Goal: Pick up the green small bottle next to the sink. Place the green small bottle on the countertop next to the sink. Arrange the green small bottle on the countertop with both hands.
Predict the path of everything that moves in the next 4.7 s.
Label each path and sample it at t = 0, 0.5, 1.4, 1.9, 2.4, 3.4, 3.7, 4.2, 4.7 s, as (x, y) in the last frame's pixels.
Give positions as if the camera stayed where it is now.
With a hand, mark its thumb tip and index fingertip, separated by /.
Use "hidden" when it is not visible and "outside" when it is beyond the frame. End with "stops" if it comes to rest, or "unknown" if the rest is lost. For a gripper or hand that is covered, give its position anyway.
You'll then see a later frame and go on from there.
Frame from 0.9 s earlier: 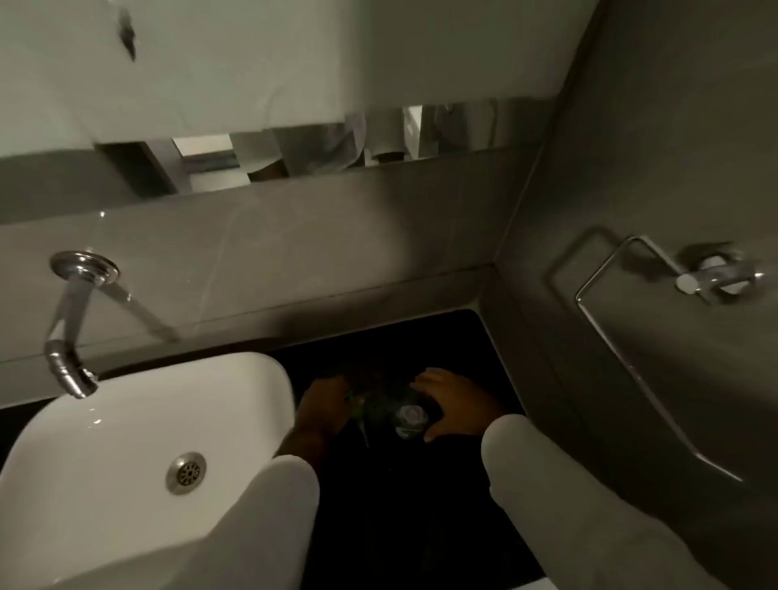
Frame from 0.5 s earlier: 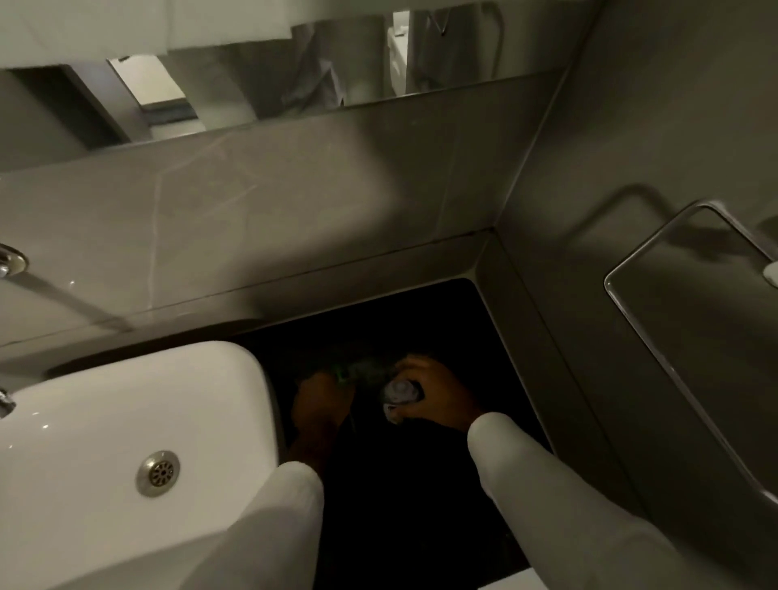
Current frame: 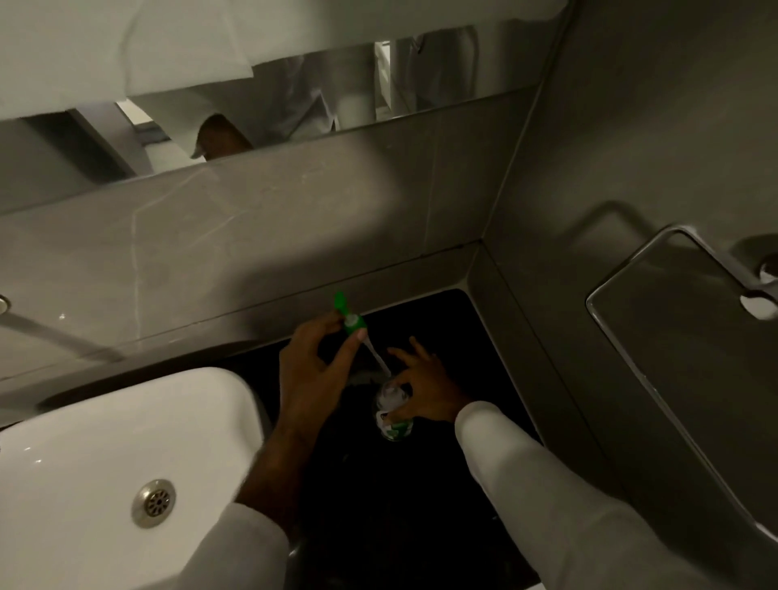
small clear soap bottle with green label: (393, 412) (395, 412) (399, 418) (398, 417) (397, 416) (397, 420) (396, 418) (397, 423) (398, 430)
green pump cap with tube: (355, 324) (388, 368) (393, 390) (392, 387) (393, 383) (393, 390) (395, 392) (390, 409) (392, 437)
left hand: (359, 335)/(347, 319) (389, 384)/(393, 366) (400, 403)/(389, 367) (396, 403)/(383, 361) (405, 399)/(386, 375) (388, 407)/(384, 393) (398, 405)/(404, 374) (392, 415)/(402, 409) (390, 439)/(406, 438)
right hand: (382, 423)/(383, 398) (386, 416)/(385, 388) (379, 424)/(389, 377) (387, 420)/(396, 359) (386, 420)/(394, 359) (386, 425)/(391, 364) (386, 428)/(390, 368) (387, 435)/(386, 403) (391, 448)/(395, 418)

